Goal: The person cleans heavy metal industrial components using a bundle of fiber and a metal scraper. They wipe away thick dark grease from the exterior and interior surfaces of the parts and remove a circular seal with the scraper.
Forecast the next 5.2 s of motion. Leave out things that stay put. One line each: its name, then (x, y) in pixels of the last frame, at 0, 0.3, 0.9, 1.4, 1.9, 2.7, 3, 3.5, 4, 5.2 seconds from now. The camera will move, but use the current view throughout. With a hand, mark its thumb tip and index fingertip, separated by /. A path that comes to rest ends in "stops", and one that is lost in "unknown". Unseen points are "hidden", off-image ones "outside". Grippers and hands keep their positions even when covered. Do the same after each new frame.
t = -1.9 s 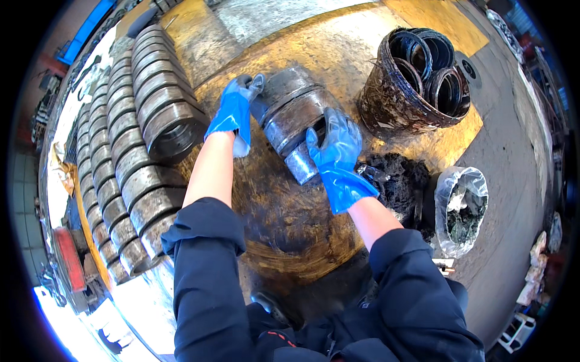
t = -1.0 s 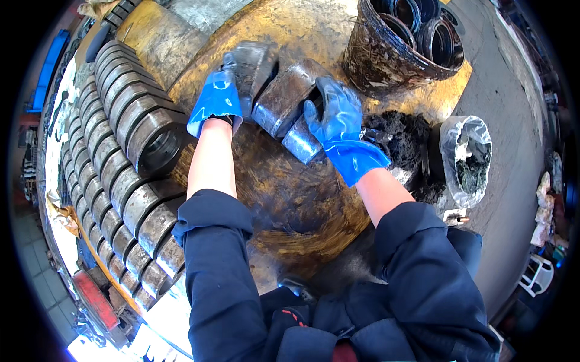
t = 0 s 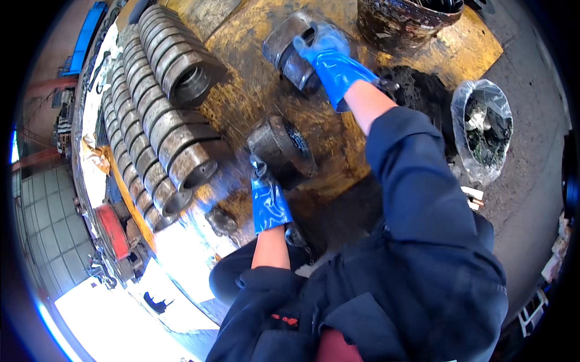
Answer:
greasy square-based steel bearing housing: (281, 149) (279, 155) (299, 146) (339, 139) (333, 128) stops
long flat metal scraper: hidden hidden hidden hidden hidden hidden (439, 126) (439, 126) (439, 126) (470, 131)
left hand: (253, 154)/(262, 142) (261, 170)/(277, 155) (282, 145)/(299, 144) (322, 113)/(318, 120) (221, 108)/(232, 109) (265, 300)/(275, 275) (339, 232)/(325, 210) (287, 150)/(286, 143) (270, 146)/(267, 145) (295, 128)/(290, 110)
right hand: (297, 42)/(317, 28) (283, 143)/(287, 140) (313, 135)/(298, 139) (358, 136)/(345, 132) (420, 82)/(409, 86) (495, 257)/(491, 248) (513, 212)/(506, 203) (467, 207)/(459, 206) (448, 160)/(444, 164) (488, 156)/(491, 155)

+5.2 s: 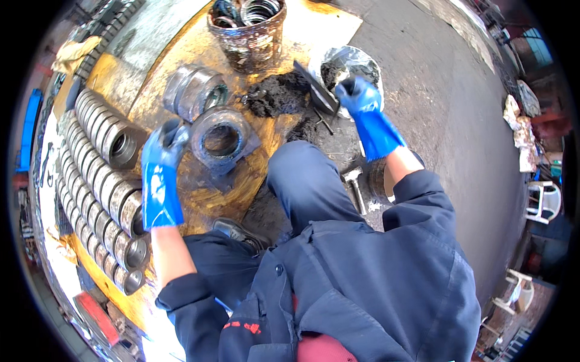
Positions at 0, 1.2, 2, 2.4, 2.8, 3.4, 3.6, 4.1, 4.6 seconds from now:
long flat metal scraper: (315, 83) (196, 160) hidden hidden hidden hidden hidden hidden hidden
thin steel chisel rod: hidden (184, 139) (228, 123) (222, 125) (219, 138) (225, 133) (222, 138) stops
ball-peen hammer: (356, 187) (352, 189) (384, 100) (263, 23) (221, 126) (225, 117) (223, 125) (215, 117) (214, 118)
left hand: (180, 129)/(178, 124) (174, 153)/(177, 154) (218, 140)/(212, 136) (210, 145)/(206, 137) (217, 148)/(213, 143) (216, 149)/(215, 147) (216, 151)/(215, 146) (218, 150)/(214, 149) (220, 152)/(215, 151)
right hand: (336, 89)/(342, 87) (355, 205)/(360, 206) (382, 124)/(382, 131) (248, 75)/(247, 81) (228, 148)/(237, 157) (226, 141)/(234, 150) (228, 143)/(241, 153) (221, 138)/(233, 148) (219, 141)/(233, 153)

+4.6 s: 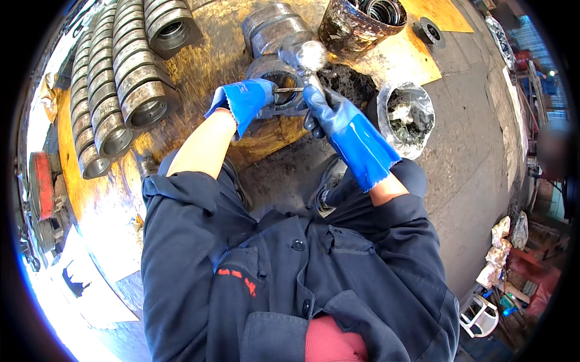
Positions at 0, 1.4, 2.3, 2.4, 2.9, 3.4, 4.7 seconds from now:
greasy square-based steel bearing housing: (279, 86) (279, 86) (279, 86) (279, 86) (280, 87) (283, 96) (273, 120)
long flat metal scraper: hidden (275, 64) (343, 59) (351, 59) (347, 52) (352, 56) (330, 63)
thin steel chisel rod: (288, 90) (261, 47) (344, 60) (377, 59) (398, 66) (398, 63) (381, 70)
ball-peen hammer: (310, 66) (355, 205) hidden hidden hidden hidden hidden
thick grease-covered circular seal: hidden hidden (278, 87) (278, 87) (278, 87) (282, 110) (282, 102)
left hand: (278, 97)/(271, 93) (263, 68)/(257, 83) (265, 72)/(259, 66) (254, 56)/(251, 55) (263, 54)/(258, 60) (260, 72)/(256, 76) (276, 105)/(278, 102)
right hand: (309, 89)/(304, 108) (373, 194)/(378, 195) (343, 71)/(349, 75) (365, 59)/(370, 75) (381, 58)/(371, 71) (379, 59)/(372, 72) (361, 64)/(355, 74)

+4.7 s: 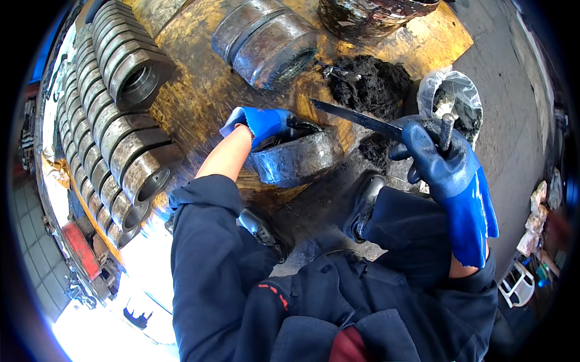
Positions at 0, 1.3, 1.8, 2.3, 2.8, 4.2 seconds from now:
long flat metal scraper: (361, 119) (361, 131) (372, 131) (366, 141) (357, 150) (256, 157)
thin steel chisel rod: (446, 133) (419, 111) (432, 115) (433, 124) (427, 126) (360, 129)
thin metal ring: hidden (283, 150) (291, 152) (287, 158) (282, 152) (192, 98)
thick grease-covered circular seal: (299, 129) (285, 154) (291, 154) (297, 163) (313, 172) (299, 172)
left hand: (293, 137)/(294, 128) (273, 174)/(278, 177) (277, 177)/(282, 184) (260, 177)/(251, 176) (311, 167)/(289, 162) (169, 138)/(176, 129)
right hand: (415, 127)/(402, 129) (397, 117)/(390, 123) (413, 122)/(404, 123) (412, 129)/(402, 130) (404, 131)/(395, 132) (313, 153)/(305, 150)

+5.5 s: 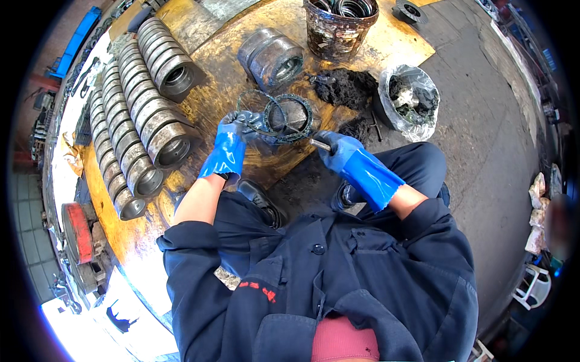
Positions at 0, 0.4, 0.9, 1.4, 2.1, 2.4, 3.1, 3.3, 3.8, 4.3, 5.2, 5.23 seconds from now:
long flat metal scraper: (297, 132) (296, 126) (295, 106) (300, 91) (276, 95) (337, 32) (404, 141) (408, 149) (299, 58) (240, 86) (272, 93) (274, 93)
thin steel chisel rod: (322, 145) (313, 150) (331, 137) (361, 124) (359, 120) (392, 76) hidden hidden hidden (278, 144) (324, 147) (326, 147)
thin metal ring: (262, 114) (259, 115) (255, 107) (260, 116) (270, 132) (275, 116) (252, 74) (241, 70) (220, 34) (208, 37) (228, 69) (229, 71)
left hand: (245, 114)/(248, 113) (242, 115)/(248, 115) (232, 103)/(238, 104) (224, 105)/(230, 108) (239, 101)/(247, 108) (242, 89)/(252, 92) (224, 80)/(228, 78) (212, 79)/(216, 77) (198, 69)/(207, 56) (190, 73)/(196, 64) (200, 86)/(204, 81) (200, 87)/(205, 82)
right hand: (320, 148)/(314, 136) (321, 148)/(312, 132) (337, 131)/(318, 115) (357, 102)/(328, 91) (346, 92)/(311, 85) (387, 67)/(366, 43) (421, 151)/(414, 149) (423, 163)/(416, 163) (338, 53)/(324, 64) (284, 98)/(260, 100) (319, 105)/(302, 111) (322, 105)/(305, 110)

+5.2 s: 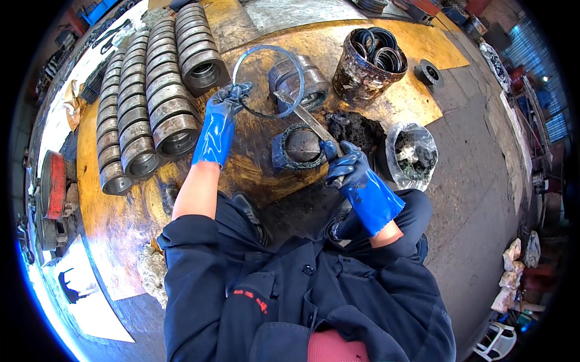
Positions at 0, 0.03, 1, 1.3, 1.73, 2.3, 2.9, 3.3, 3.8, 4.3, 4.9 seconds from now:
long flat metal scraper: (306, 119) (307, 120) (327, 146) (331, 147) (327, 128) (354, 112) (409, 168) (399, 175) (396, 106) (338, 73) (401, 35)
thin steel chisel rod: (338, 181) (339, 182) (379, 186) (386, 183) (385, 126) (416, 122) (431, 130) (441, 136) (452, 143) (356, 132) hidden
thin metal ring: (268, 81) (269, 84) (282, 131) (284, 136) (285, 135) (298, 107) (293, 91) (293, 91) (306, 86) (319, 77) (388, 56)
left hand: (237, 88)/(242, 84) (238, 88)/(243, 85) (261, 105)/(267, 101) (270, 112)/(277, 104) (268, 115)/(277, 113) (302, 106)/(307, 105) (265, 87)/(268, 85) (268, 89)/(272, 86) (284, 82)/(289, 84) (296, 90)/(297, 85) (287, 89)/(285, 84)
right hand: (344, 143)/(329, 144) (346, 143)/(331, 144) (369, 146)/(371, 150) (375, 143)/(366, 151) (372, 123)/(362, 127) (404, 120)/(401, 117) (402, 180)/(404, 175) (401, 197)/(401, 188) (424, 141)/(415, 135) (368, 98)/(364, 96) (414, 53)/(408, 49)

